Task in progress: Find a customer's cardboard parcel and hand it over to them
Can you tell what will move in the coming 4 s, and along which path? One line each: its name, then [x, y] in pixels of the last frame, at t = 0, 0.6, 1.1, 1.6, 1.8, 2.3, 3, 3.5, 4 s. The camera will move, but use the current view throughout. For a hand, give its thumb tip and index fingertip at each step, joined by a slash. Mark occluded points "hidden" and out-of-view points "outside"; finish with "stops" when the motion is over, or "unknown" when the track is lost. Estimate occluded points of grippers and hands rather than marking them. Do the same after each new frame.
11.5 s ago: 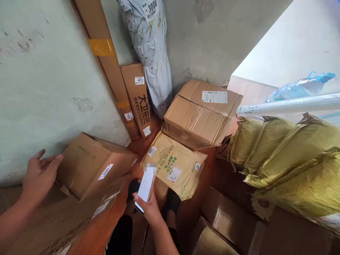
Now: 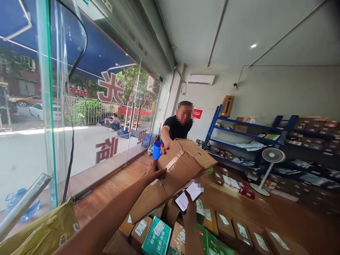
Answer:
long brown cardboard parcel: [171, 174] [175, 164] [176, 185] stops
smartphone: [189, 196] [184, 193] outside hidden hidden hidden hidden hidden hidden
left hand: [166, 169]/[159, 160] [153, 187]/[151, 176] unknown
right hand: [184, 190]/[187, 190] [190, 187]/[182, 183] [133, 233]/[124, 238] unknown

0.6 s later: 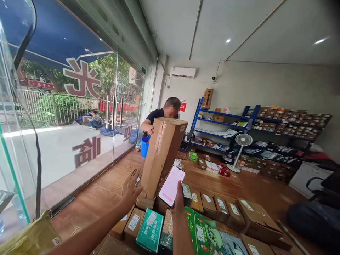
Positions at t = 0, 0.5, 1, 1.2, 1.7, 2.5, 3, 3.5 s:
long brown cardboard parcel: [163, 157] [164, 177] stops
smartphone: [172, 186] outside hidden hidden hidden hidden hidden hidden
right hand: [177, 180]/[170, 176] [121, 237]/[112, 244] unknown

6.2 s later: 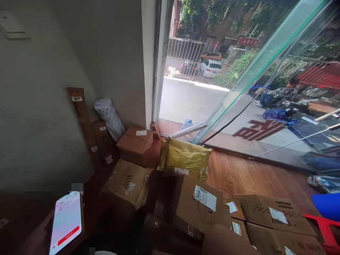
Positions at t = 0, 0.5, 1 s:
smartphone: hidden [52, 244] [80, 241]

